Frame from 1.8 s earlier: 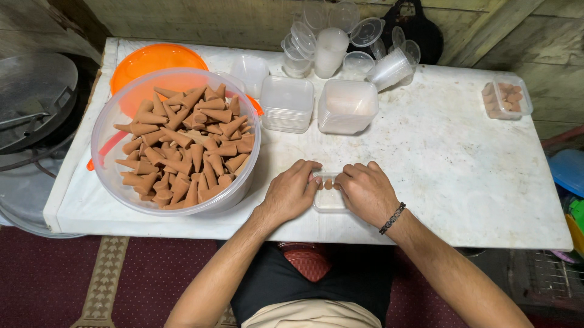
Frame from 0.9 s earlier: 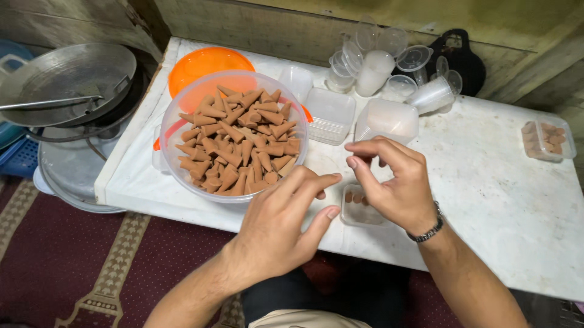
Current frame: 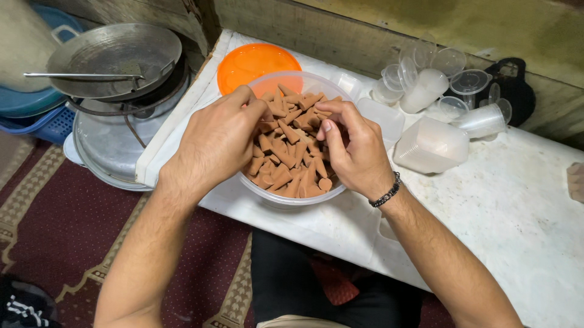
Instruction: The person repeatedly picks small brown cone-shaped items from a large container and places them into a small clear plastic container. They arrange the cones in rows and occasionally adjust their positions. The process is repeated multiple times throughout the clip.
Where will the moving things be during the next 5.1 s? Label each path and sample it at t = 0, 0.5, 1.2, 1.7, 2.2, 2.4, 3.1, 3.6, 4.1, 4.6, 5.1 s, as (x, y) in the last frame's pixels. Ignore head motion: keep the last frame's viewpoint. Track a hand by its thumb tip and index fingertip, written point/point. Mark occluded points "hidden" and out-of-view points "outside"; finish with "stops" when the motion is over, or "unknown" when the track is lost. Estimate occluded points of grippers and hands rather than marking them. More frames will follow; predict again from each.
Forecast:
brown cone: hidden hidden (269, 151) (426, 209) (427, 228) (407, 227) (389, 212) (386, 212) (387, 211) hidden hidden
left hand: (250, 130)/(261, 122) (256, 128)/(245, 128) (265, 152)/(261, 146) (425, 216)/(436, 201) (408, 216)/(410, 196) (384, 210)/(384, 196) (383, 206)/(386, 201) (382, 207)/(386, 201) (383, 207)/(386, 200) (400, 218)/(405, 203) (311, 156)/(317, 142)
right hand: (330, 123)/(319, 109) (328, 124)/(314, 116) (335, 126)/(324, 113) (426, 222)/(430, 212) (424, 234)/(426, 216) (413, 229)/(409, 221) (393, 225)/(392, 222) (389, 223)/(386, 220) (392, 223)/(388, 220) (425, 212)/(420, 204) (345, 158)/(341, 150)

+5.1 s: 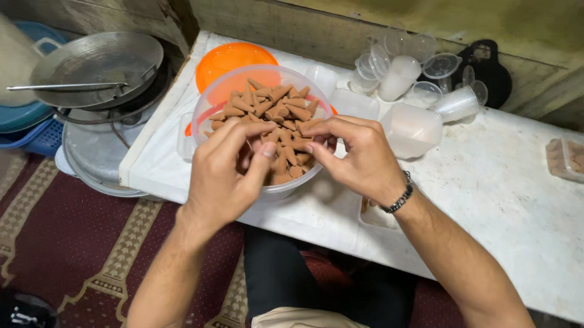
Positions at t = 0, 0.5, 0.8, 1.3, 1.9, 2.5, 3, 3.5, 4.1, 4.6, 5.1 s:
brown cone: hidden hidden hidden hidden (284, 141) (413, 206) (377, 212) (375, 210) stops
left hand: (269, 141)/(274, 127) (233, 138)/(236, 131) (240, 147)/(252, 138) (241, 149)/(250, 140) (283, 150)/(277, 136) (401, 199)/(405, 183) (367, 192)/(370, 184) stops
right hand: (308, 142)/(303, 135) (277, 114)/(269, 103) (277, 121)/(270, 106) (278, 121)/(271, 108) (301, 144)/(306, 131) (412, 209)/(410, 200) (382, 215)/(379, 210) (379, 211)/(378, 209) stops

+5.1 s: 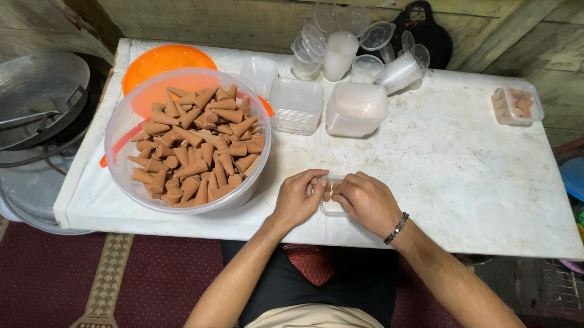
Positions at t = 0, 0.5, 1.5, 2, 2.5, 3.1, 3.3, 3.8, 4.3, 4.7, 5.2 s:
brown cone: hidden hidden hidden hidden (149, 188) (258, 189) (330, 206) (353, 202) (350, 200) (344, 198) (343, 198)
left hand: (323, 181)/(327, 174) (323, 181)/(327, 174) (151, 170)/(154, 160) (152, 194)/(154, 170) (152, 196)/(147, 181) (257, 201)/(253, 188) (329, 216)/(327, 205) (354, 211)/(352, 190) (322, 183)/(321, 170) (327, 186)/(324, 174) (326, 186)/(324, 173)
right hand: (339, 198)/(339, 196) (341, 198)/(339, 195) (203, 153)/(199, 148) (186, 146)/(177, 145) (190, 149)/(180, 143) (297, 158)/(292, 145) (361, 176)/(358, 164) (361, 204)/(359, 202) (356, 200)/(353, 197) (347, 200)/(347, 196) (345, 199)/(347, 196)

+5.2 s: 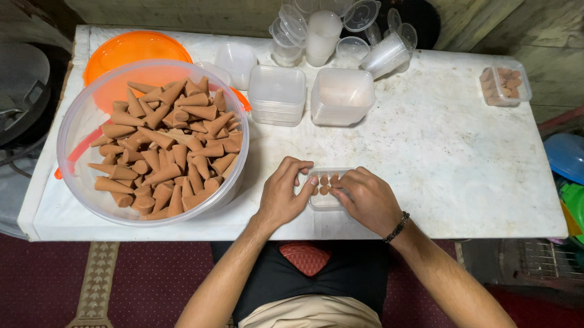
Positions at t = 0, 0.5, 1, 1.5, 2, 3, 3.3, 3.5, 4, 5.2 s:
brown cone: hidden hidden hidden hidden hidden (278, 184) (351, 186) (359, 184) (344, 183) (344, 180)
left hand: (315, 179)/(312, 166) (314, 178)/(311, 165) (287, 222)/(280, 191) (71, 155)/(69, 137) (140, 153)/(121, 145) (268, 192)/(249, 200) (340, 186)/(335, 186) (352, 191)/(347, 176) (314, 171)/(316, 165) (316, 173)/(316, 167)
right hand: (334, 192)/(336, 189) (352, 188)/(351, 181) (292, 175)/(285, 171) (167, 110)/(152, 105) (174, 121)/(165, 111) (320, 168)/(309, 158) (364, 187)/(363, 185) (371, 186)/(370, 183) (352, 185)/(350, 186) (355, 178)/(353, 178)

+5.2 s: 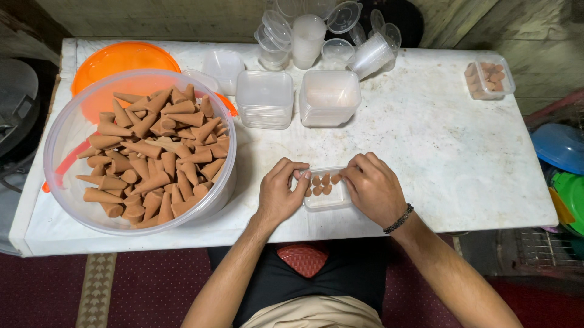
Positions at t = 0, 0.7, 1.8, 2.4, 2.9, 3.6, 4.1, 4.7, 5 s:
left hand: (307, 174)/(307, 168) (308, 173)/(308, 167) (307, 173)/(308, 167) (307, 173)/(308, 167) (308, 173)/(308, 168) (307, 173)/(308, 167) (303, 179)/(302, 169) (97, 187)/(100, 175) (80, 189)/(87, 178)
right hand: (346, 176)/(345, 177) (340, 174)/(347, 177) (337, 179)/(338, 180) (337, 179)/(338, 180) (338, 178)/(338, 179) (341, 178)/(340, 177) (333, 169)/(331, 166) (171, 163)/(172, 157) (143, 157)/(145, 155)

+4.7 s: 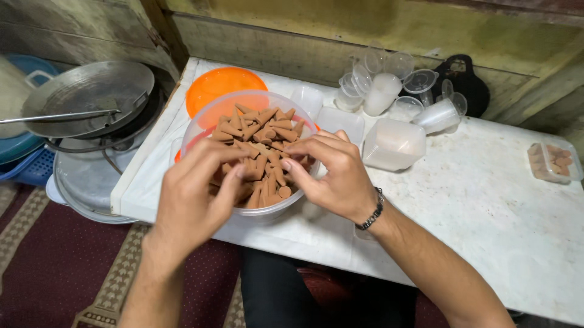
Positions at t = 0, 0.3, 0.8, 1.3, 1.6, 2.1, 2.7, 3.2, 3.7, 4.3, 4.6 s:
brown cone: hidden hidden hidden (370, 212) (411, 222) (393, 226) (386, 228) stops
left hand: (240, 165)/(243, 157) (203, 167)/(209, 160) (204, 166)/(208, 160) (361, 213)/(363, 210) (403, 223)/(404, 217) (361, 201)/(363, 192) (363, 203)/(365, 196) stops
right hand: (284, 162)/(288, 158) (262, 153)/(264, 152) (268, 154)/(265, 149) (381, 216)/(379, 205) (417, 227)/(416, 221) (399, 228)/(398, 227) (388, 229)/(388, 226) stops

